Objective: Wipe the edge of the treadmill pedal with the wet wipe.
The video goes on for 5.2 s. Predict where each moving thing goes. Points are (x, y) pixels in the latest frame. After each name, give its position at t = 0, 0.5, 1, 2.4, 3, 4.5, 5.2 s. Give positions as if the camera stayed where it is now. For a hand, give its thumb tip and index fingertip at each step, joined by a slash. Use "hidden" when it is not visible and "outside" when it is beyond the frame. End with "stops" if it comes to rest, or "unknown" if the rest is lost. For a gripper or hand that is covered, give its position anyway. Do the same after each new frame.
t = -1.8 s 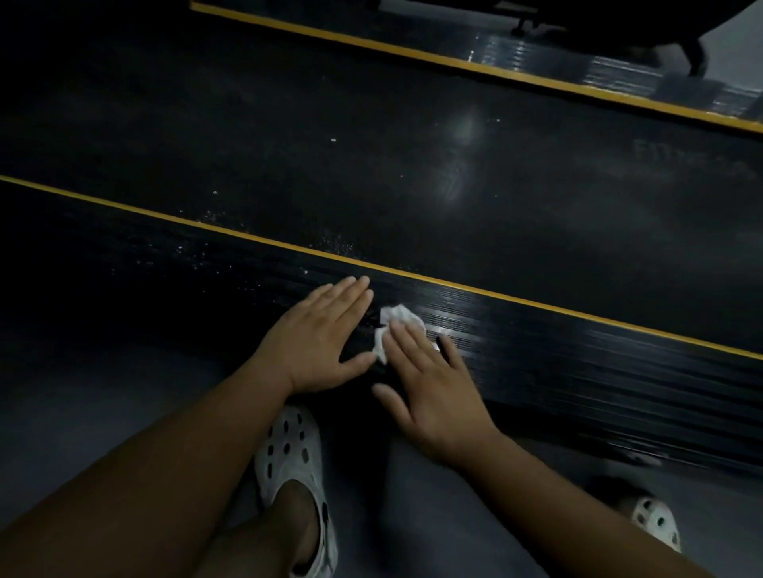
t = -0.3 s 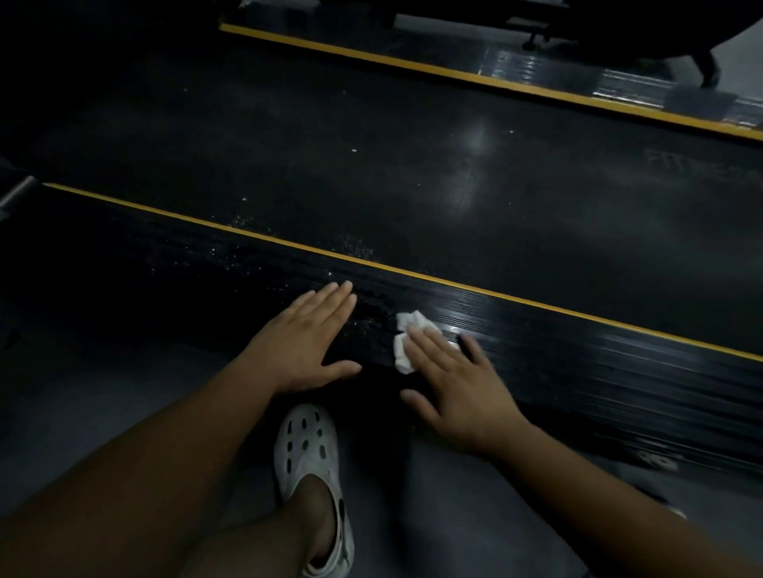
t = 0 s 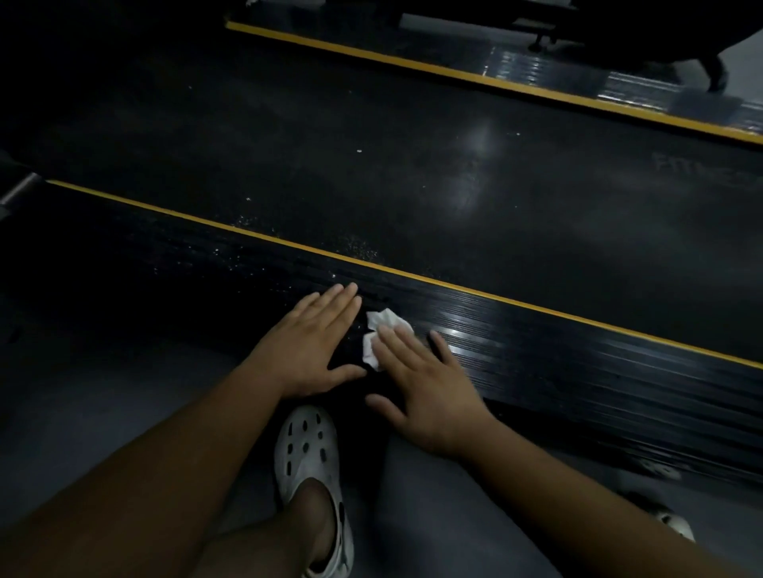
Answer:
white wet wipe: (384, 335) (411, 296) (378, 289) (388, 291) (379, 296) (383, 283) (391, 301)
left hand: (365, 364)/(359, 287) (372, 367)/(359, 283) (363, 353)/(343, 271) (352, 360)/(341, 286) (357, 364)/(338, 277) stops
right hand: (371, 395)/(376, 334) (391, 332)/(408, 288) (353, 329)/(365, 292) (362, 325)/(384, 283) (368, 338)/(376, 290) (359, 316)/(379, 274) (367, 343)/(382, 295)

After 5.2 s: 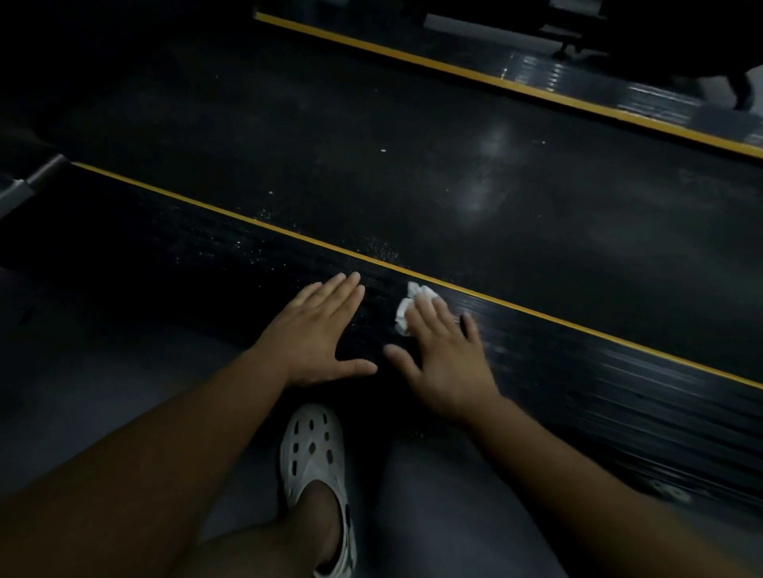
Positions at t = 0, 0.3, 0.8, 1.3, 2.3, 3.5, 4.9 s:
white wet wipe: (415, 306) (408, 288) (375, 309) (415, 322) (387, 300) (352, 280) (325, 283)
left hand: (379, 363)/(363, 277) (375, 352)/(364, 276) (378, 360)/(357, 272) (381, 363)/(359, 271) (382, 355)/(348, 280) (388, 341)/(304, 286) (391, 341)/(302, 287)
right hand: (390, 348)/(405, 299) (391, 317)/(401, 279) (363, 357)/(369, 312) (411, 362)/(408, 315) (405, 343)/(383, 301) (369, 312)/(336, 283) (345, 323)/(313, 291)

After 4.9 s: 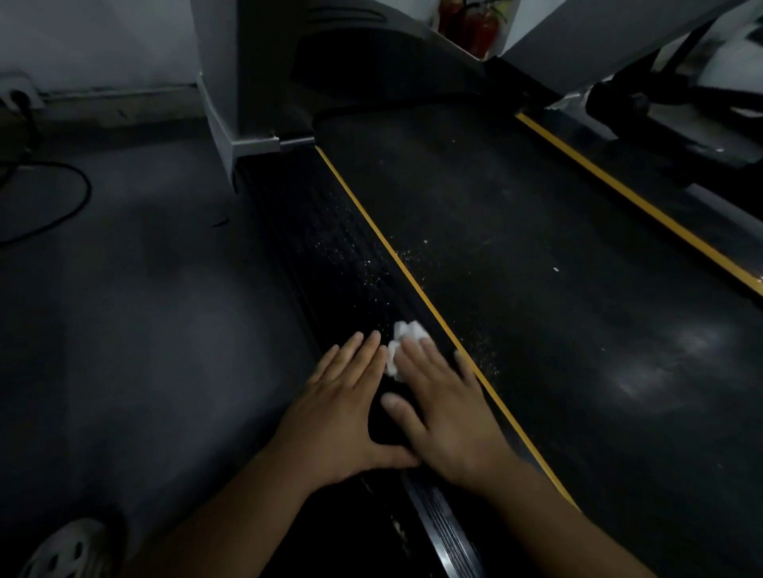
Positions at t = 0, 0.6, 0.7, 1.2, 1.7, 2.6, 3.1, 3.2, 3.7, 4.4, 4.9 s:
white wet wipe: (407, 344) (412, 325) (387, 335) (403, 322) (363, 307) (421, 331) (386, 303) (389, 308) (388, 285) (381, 326) (419, 358)
left hand: (426, 454)/(386, 332) (416, 437)/(371, 322) (411, 430)/(362, 317) (391, 422)/(349, 309) (386, 409)/(348, 305) (397, 425)/(353, 313) (394, 405)/(354, 303) (394, 402)/(354, 302) (382, 392)/(341, 293) (374, 398)/(340, 297) (395, 407)/(346, 303)
right hand: (393, 395)/(392, 344) (402, 358)/(406, 315) (383, 379)/(375, 335) (408, 353)/(397, 316) (358, 350)/(349, 312) (412, 363)/(415, 322) (372, 339)/(378, 301) (379, 349)/(379, 312) (366, 310)/(374, 279) (369, 367)/(357, 329) (418, 395)/(403, 352)

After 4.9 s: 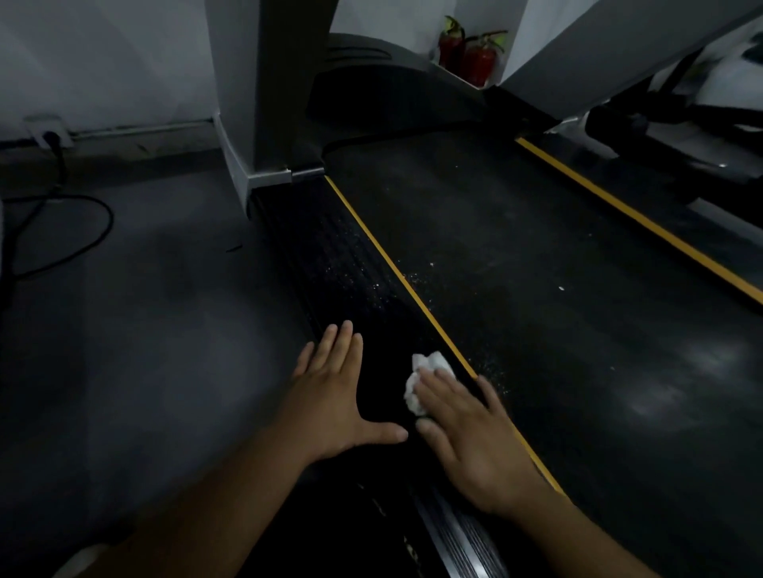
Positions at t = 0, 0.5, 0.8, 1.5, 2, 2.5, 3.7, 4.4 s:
white wet wipe: (427, 379) (416, 322) (402, 316) (391, 306) (394, 338) (395, 308) (389, 298) (385, 356)
left hand: (405, 428)/(355, 326) (409, 423)/(359, 323) (407, 421)/(359, 321) (397, 396)/(351, 307) (391, 408)/(357, 321) (383, 389)/(360, 305) (378, 383)/(354, 297) (377, 420)/(352, 312)
right hand: (427, 416)/(412, 373) (401, 345)/(410, 311) (389, 342)/(394, 308) (390, 324)/(384, 298) (393, 379)/(379, 339) (391, 333)/(386, 302) (384, 323)/(380, 292) (393, 383)/(371, 353)

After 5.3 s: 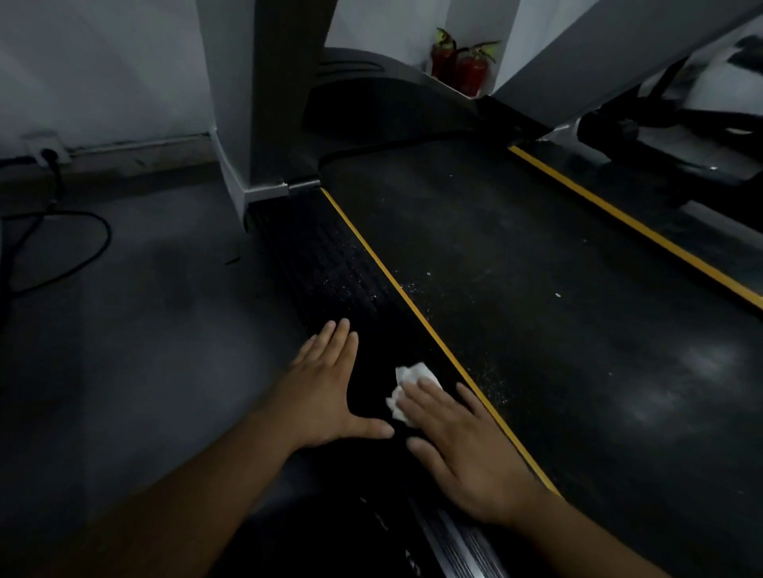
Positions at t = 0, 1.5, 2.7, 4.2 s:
white wet wipe: (412, 391) (376, 300) (357, 299) (381, 287)
left hand: (391, 431)/(353, 326) (372, 381)/(332, 298) (361, 378)/(325, 295) (354, 371)/(327, 290)
right hand: (417, 436)/(399, 390) (374, 319)/(369, 293) (357, 339)/(353, 307) (377, 318)/(378, 291)

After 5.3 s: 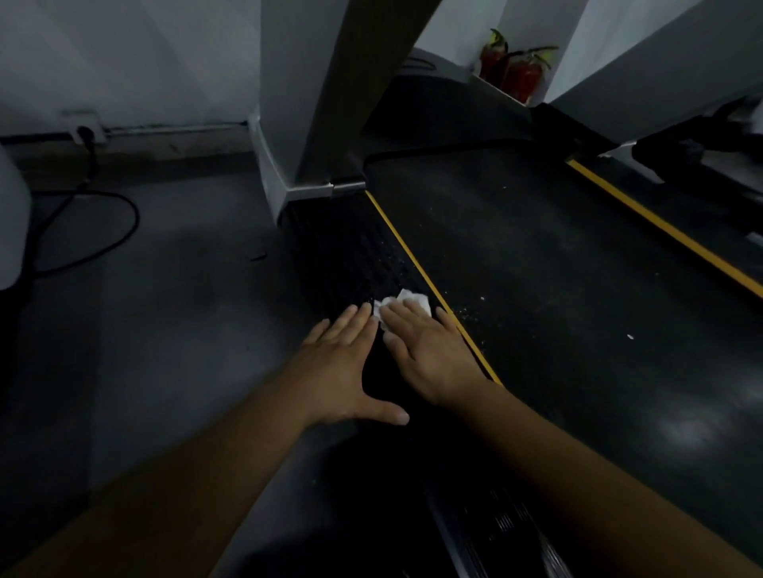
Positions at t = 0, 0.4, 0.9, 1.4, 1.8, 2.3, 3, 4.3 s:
white wet wipe: (403, 307) (387, 303) (407, 301) (412, 322) (391, 318) (376, 298) (409, 306) (425, 302)
left hand: (404, 418)/(375, 309) (401, 413)/(359, 303) (400, 413)/(361, 305) (405, 364)/(383, 296) (421, 380)/(424, 307) (379, 342)/(382, 302) (413, 345)/(420, 308) (419, 322)/(442, 293)
right hand: (390, 334)/(384, 303) (373, 336)/(364, 301) (390, 325)/(391, 291) (394, 349)/(391, 310) (396, 339)/(409, 285) (419, 355)/(429, 314) (425, 354)/(423, 316) (422, 377)/(431, 328)

